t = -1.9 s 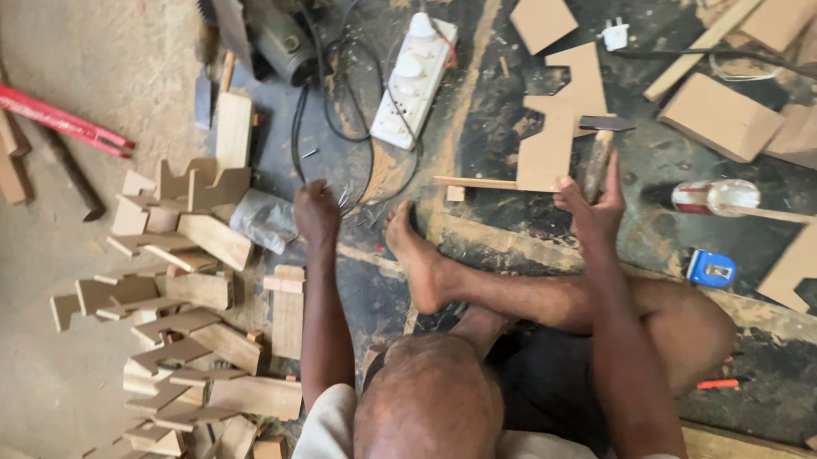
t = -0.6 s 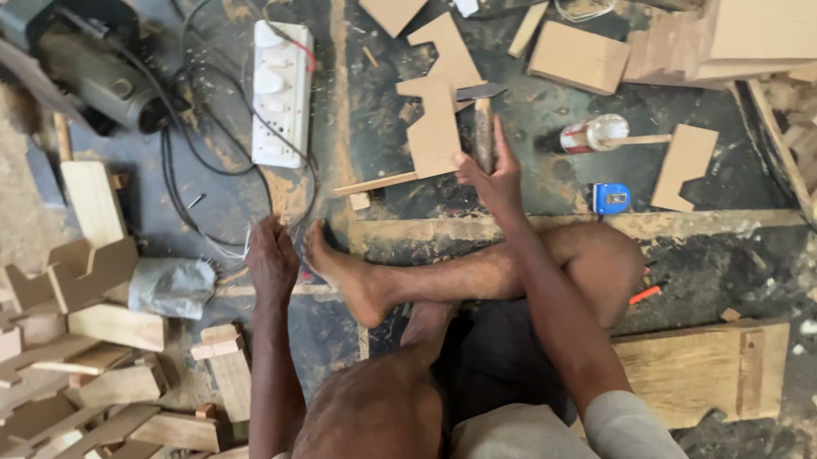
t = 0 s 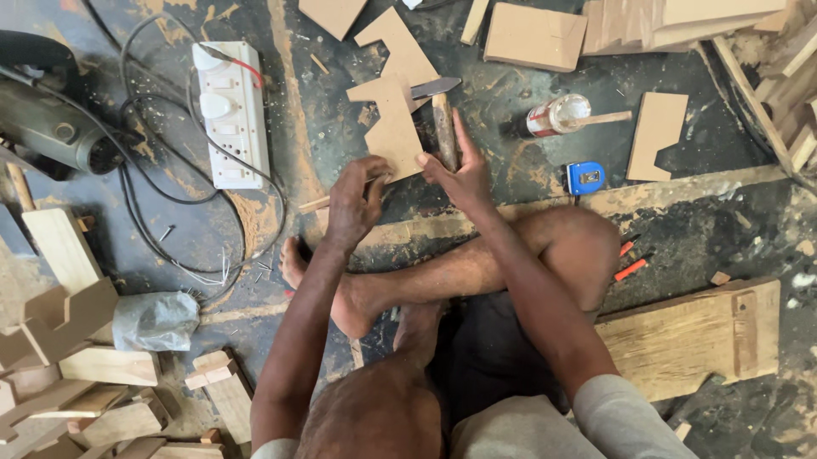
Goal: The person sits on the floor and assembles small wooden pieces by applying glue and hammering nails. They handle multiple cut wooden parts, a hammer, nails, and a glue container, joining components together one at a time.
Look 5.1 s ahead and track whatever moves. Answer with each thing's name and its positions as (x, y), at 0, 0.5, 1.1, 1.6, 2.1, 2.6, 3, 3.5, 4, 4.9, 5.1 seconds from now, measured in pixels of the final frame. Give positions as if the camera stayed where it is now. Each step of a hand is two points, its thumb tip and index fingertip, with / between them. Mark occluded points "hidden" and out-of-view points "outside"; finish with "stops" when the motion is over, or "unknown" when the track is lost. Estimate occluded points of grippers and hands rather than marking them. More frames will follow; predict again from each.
hammer with wooden handle: (443, 119) (442, 120) (441, 118) (442, 120) (447, 138) (428, 180) (427, 178) (447, 180) (447, 175) (439, 182) (440, 182)
right hand: (418, 152)/(454, 103) (416, 153)/(453, 104) (417, 151)/(453, 102) (418, 152)/(455, 105) (449, 175)/(470, 132) (454, 219)/(449, 179) (451, 218)/(450, 177) (457, 214)/(467, 177) (456, 213)/(471, 174) (452, 217)/(456, 180) (449, 220)/(454, 178)

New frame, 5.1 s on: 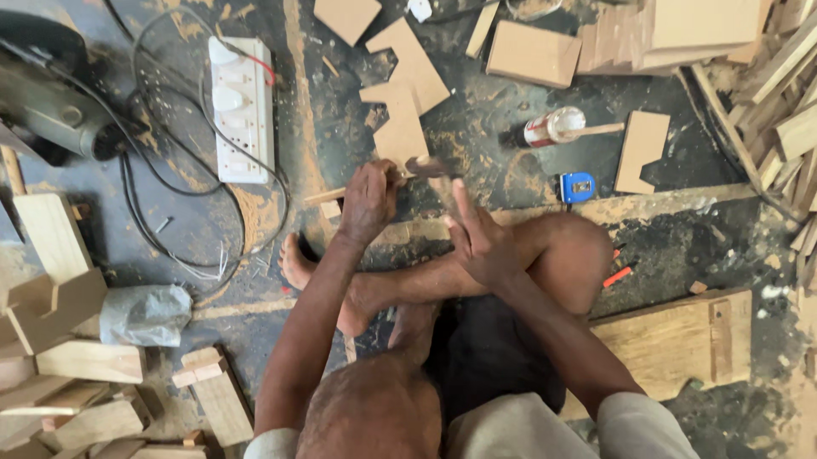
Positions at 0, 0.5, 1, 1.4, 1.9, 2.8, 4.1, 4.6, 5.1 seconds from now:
hammer with wooden handle: (440, 184) (451, 125) (449, 131) (449, 131) (444, 177) (472, 193) (430, 183) (475, 191) (426, 189)
left hand: (393, 181)/(392, 168) (395, 188)/(386, 162) (393, 188)/(371, 123) (392, 190)/(373, 126) (395, 186)/(373, 126) (399, 185)/(375, 129) stops
right hand: (447, 222)/(454, 180) (420, 161)/(468, 113) (421, 166)/(463, 121) (425, 165)/(466, 123) (451, 212)/(462, 173) (457, 220)/(473, 190) (447, 218)/(446, 181) (464, 217)/(478, 189) (453, 220)/(452, 189)

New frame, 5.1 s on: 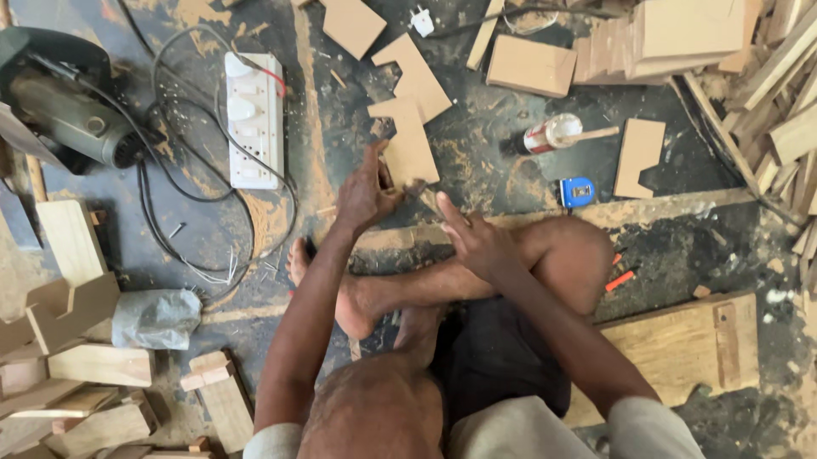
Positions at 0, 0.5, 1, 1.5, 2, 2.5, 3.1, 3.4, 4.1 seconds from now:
hammer with wooden handle: (429, 199) (444, 188) (452, 197) (435, 192) (431, 198) (461, 172) (473, 157) (480, 177) (480, 177)
wooden assembly with notched side panel: (408, 157) (406, 159) (408, 159) (408, 160) (409, 161) (409, 160) (398, 198) (392, 205) (355, 195)
left hand: (405, 195)/(383, 145) (400, 198)/(384, 145) (402, 196)/(383, 145) (402, 194)/(384, 143) (403, 196)/(384, 143) (402, 196)/(385, 142) (383, 194)/(368, 159) (368, 190)/(363, 171) (330, 208)/(335, 201)
right hand: (455, 229)/(454, 198) (453, 224)/(459, 188) (456, 221)/(464, 186) (453, 227)/(453, 193) (454, 227)/(452, 192) (462, 208)/(481, 162) (459, 194)/(478, 155) (408, 244)/(411, 200) (425, 201)/(391, 186)

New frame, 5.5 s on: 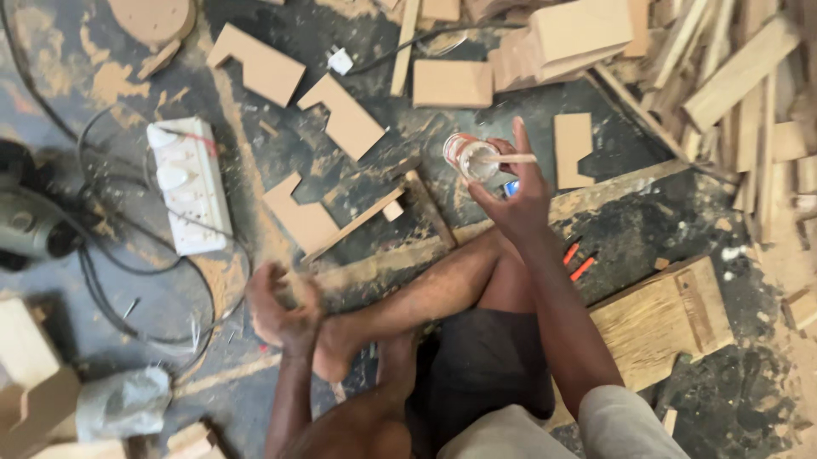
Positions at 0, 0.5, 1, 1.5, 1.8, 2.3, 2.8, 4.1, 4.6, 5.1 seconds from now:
plastic glue container: (472, 157) (375, 269) (370, 271) (369, 274) (359, 269) (340, 264) (277, 285) (281, 280) stops
thin wooden glue stick: (512, 158) (419, 290) (414, 299) (415, 291) (414, 270) (431, 243) (398, 236) stops
left hand: (307, 275)/(272, 257) (391, 271)/(364, 229) (386, 270)/(359, 235) (383, 273)/(356, 239) (372, 266)/(345, 236) (359, 267)/(322, 235) (302, 277)/(261, 268) stops
right hand: (469, 182)/(521, 126) (411, 297)/(404, 269) (399, 299)/(404, 282) (397, 296)/(404, 282) (415, 279)/(427, 265) (460, 235)/(465, 227) (424, 239)/(426, 229) (414, 233)/(418, 224) (413, 228)/(415, 222) (414, 226)/(415, 225)

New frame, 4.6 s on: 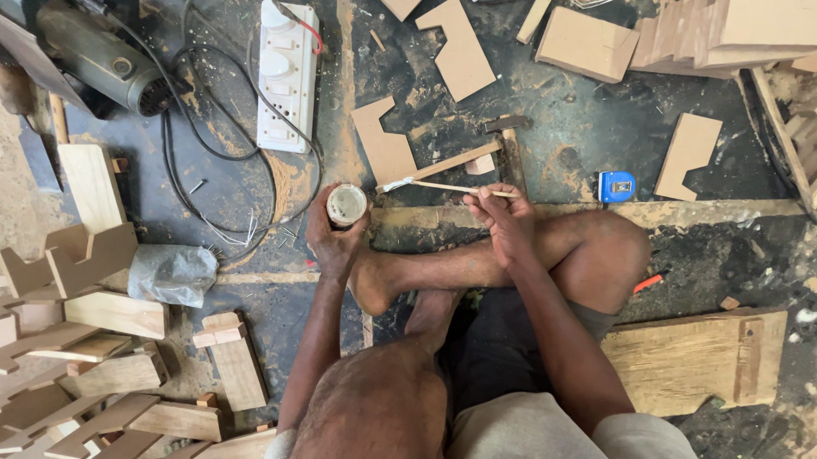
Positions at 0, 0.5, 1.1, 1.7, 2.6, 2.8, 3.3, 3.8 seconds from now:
plastic glue container: (346, 205) (347, 207) (392, 216) (348, 213) stops
thin wooden glue stick: (462, 189) (462, 193) (437, 214) (359, 196) stops
left hand: (367, 208)/(334, 186) (368, 209)/(334, 186) (390, 217)/(375, 187) (374, 214)/(338, 193) stops
right hand: (486, 193)/(489, 187) (489, 191)/(488, 190) (433, 219)/(445, 200) (407, 227)/(419, 172) (384, 242)/(388, 186) (387, 238)/(398, 180) (411, 234)/(424, 179) (411, 231)/(423, 176)

